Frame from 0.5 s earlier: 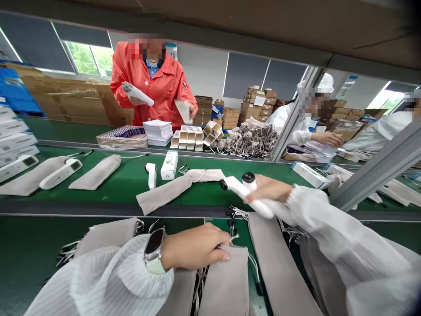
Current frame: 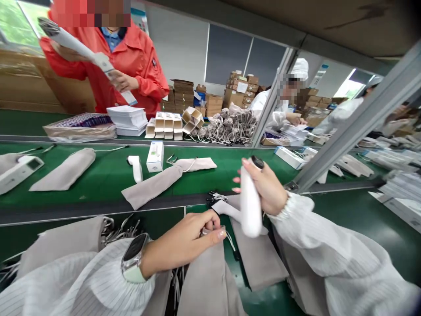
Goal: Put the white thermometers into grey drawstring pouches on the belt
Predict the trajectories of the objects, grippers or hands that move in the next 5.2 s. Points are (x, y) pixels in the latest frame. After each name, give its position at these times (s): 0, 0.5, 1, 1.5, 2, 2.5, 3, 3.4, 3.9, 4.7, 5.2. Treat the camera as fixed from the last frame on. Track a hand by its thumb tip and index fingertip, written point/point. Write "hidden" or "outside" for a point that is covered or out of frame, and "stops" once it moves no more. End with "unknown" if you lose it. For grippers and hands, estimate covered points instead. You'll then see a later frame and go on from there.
white thermometer: (251, 200) (220, 194) (223, 196) (227, 189) hidden hidden hidden hidden hidden hidden hidden
white thermometer: (230, 212) (230, 212) (230, 212) (230, 212) (230, 212) (230, 212) (230, 212) (230, 212) (226, 178) hidden hidden
grey drawstring pouch: (205, 281) (194, 288) (198, 277) (214, 251) hidden (258, 199) (273, 162) (280, 163) stops
grey drawstring pouch: hidden hidden hidden hidden (221, 274) (221, 274) (221, 274) (217, 265) (218, 265) (166, 266) (217, 248)
left hand: (225, 228)/(221, 233) (212, 218)/(211, 252) (221, 227)/(214, 242) (221, 232)/(213, 243) (195, 185)/(194, 195) (245, 151)/(228, 175) (205, 236)/(204, 234) (193, 225)/(199, 217) (194, 227)/(200, 238) (193, 187)/(194, 197) (183, 212)/(173, 222)
right hand: (244, 161)/(247, 165) (223, 159)/(227, 164) (227, 158)/(231, 161) (235, 154)/(237, 157) (204, 190)/(199, 213) (261, 158)/(244, 134) (268, 155)/(277, 145) (234, 193)/(233, 187) (230, 161)/(231, 157) (193, 187)/(193, 205) (217, 174)/(215, 178)

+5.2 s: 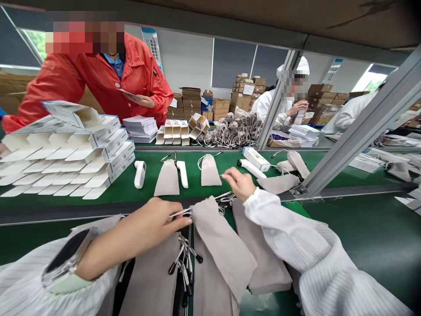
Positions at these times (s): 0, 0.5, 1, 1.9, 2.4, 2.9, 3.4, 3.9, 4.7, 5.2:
white thermometer: (251, 169) (251, 169) (249, 166) (245, 161) hidden hidden hidden hidden hidden hidden
white thermometer: (182, 173) (182, 173) (182, 173) (182, 173) (182, 173) (182, 173) (182, 173) (254, 154) hidden hidden
grey drawstring pouch: (222, 246) (231, 204) (241, 177) (241, 177) (241, 177) hidden hidden hidden hidden hidden
grey drawstring pouch: (264, 255) (264, 255) (264, 255) (243, 244) (209, 221) (246, 173) (267, 164) (271, 165) (284, 167) (284, 167)
grey drawstring pouch: hidden hidden hidden hidden (254, 242) (254, 242) (254, 242) (252, 253) (209, 227) (218, 231)
left hand: (190, 211)/(182, 220) (239, 142)/(242, 154) (246, 210)/(245, 203) (240, 211)/(237, 214) (230, 174)/(225, 180) (229, 160)/(223, 178) (250, 221)/(249, 216) (242, 220)/(243, 226) (227, 177)/(227, 181) (230, 175)/(231, 183)
right hand: (221, 177)/(220, 181) (230, 168)/(225, 161) unknown

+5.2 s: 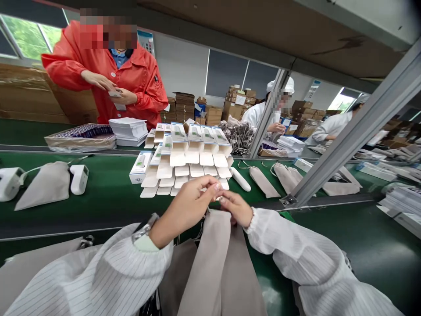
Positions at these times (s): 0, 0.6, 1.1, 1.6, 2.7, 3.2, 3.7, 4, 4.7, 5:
white thermometer: (240, 179) hidden hidden hidden (245, 166) hidden hidden hidden hidden hidden
white thermometer: (79, 178) (79, 178) (79, 178) (79, 178) (79, 178) (79, 178) (79, 178) (79, 178) (191, 173) (203, 163)
grey drawstring pouch: (207, 262) (255, 206) (266, 172) hidden hidden hidden hidden hidden hidden hidden
grey drawstring pouch: (242, 276) (242, 276) (242, 276) (230, 260) (228, 242) (199, 226) (208, 175) (218, 174) stops
grey drawstring pouch: hidden hidden hidden hidden (243, 292) (243, 292) (243, 292) (243, 292) (223, 271) (213, 264)
left hand: (222, 185)/(223, 194) (236, 219)/(245, 224) (228, 224)/(225, 223) (216, 229)/(225, 230) (230, 204)/(223, 213) (212, 183)/(204, 193) (243, 213)/(243, 218) (249, 277)/(246, 253) (209, 228)/(212, 226) (219, 218)/(211, 222)
right hand: (226, 190)/(220, 195) (255, 192)/(258, 183) (254, 177)/(260, 173) unknown

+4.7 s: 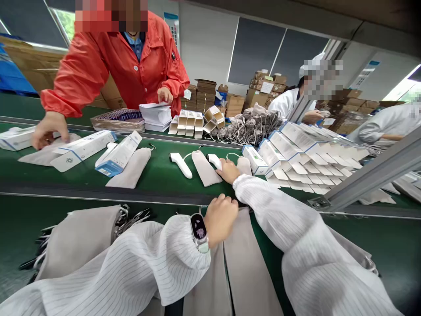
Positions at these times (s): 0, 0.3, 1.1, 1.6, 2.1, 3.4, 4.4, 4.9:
white thermometer: (216, 162) (232, 150) hidden hidden hidden hidden hidden hidden
white thermometer: (181, 164) (181, 164) (181, 164) (181, 164) (181, 164) (252, 164) hidden hidden
grey drawstring pouch: (249, 263) (243, 255) (220, 220) (247, 218) hidden hidden hidden hidden
grey drawstring pouch: hidden hidden (263, 251) (263, 251) (263, 251) (255, 247) (224, 253) (239, 245)
left hand: (230, 218)/(233, 217) (243, 211)/(234, 212) (231, 162)/(231, 167) (242, 150)/(249, 171) (267, 281)/(257, 262) (249, 192)/(240, 198) (233, 168)/(222, 177) (240, 166)/(219, 188)
right hand: (219, 170)/(221, 163) (235, 154)/(239, 138) (242, 155)/(232, 173) (252, 188)/(226, 175) unknown

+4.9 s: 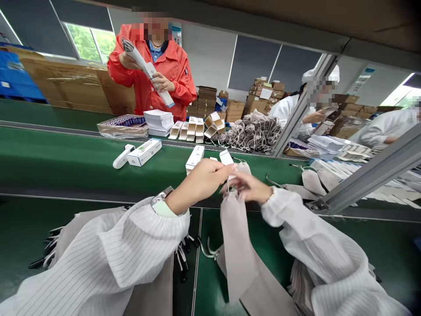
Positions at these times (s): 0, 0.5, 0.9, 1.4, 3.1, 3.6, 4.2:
white thermometer: (153, 164) (153, 164) (153, 164) (245, 166) hidden hidden hidden
white thermometer: (122, 156) (122, 156) (122, 156) (122, 156) (122, 156) (122, 156) (200, 155)
grey drawstring pouch: (237, 241) (278, 178) (289, 178) (289, 178) hidden hidden hidden
grey drawstring pouch: (263, 290) (244, 275) (235, 267) (242, 263) (232, 204) (247, 183) (252, 176)
grey drawstring pouch: hidden hidden hidden hidden (260, 251) (256, 259) (226, 254)
right hand: (237, 191)/(225, 178) (292, 151)/(294, 154) (245, 168)/(243, 161) (242, 167)/(242, 158) (244, 159)/(234, 163) (245, 172)/(253, 169) (201, 166)/(202, 162)

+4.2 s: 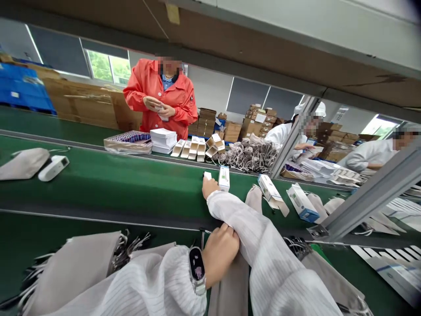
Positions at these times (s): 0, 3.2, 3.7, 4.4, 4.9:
grey drawstring pouch: (232, 285) hidden (257, 194) (303, 213) (303, 213)
bundle of grey drawstring pouches: hidden outside outside outside (301, 276)
left hand: (226, 247)/(236, 241) outside unknown

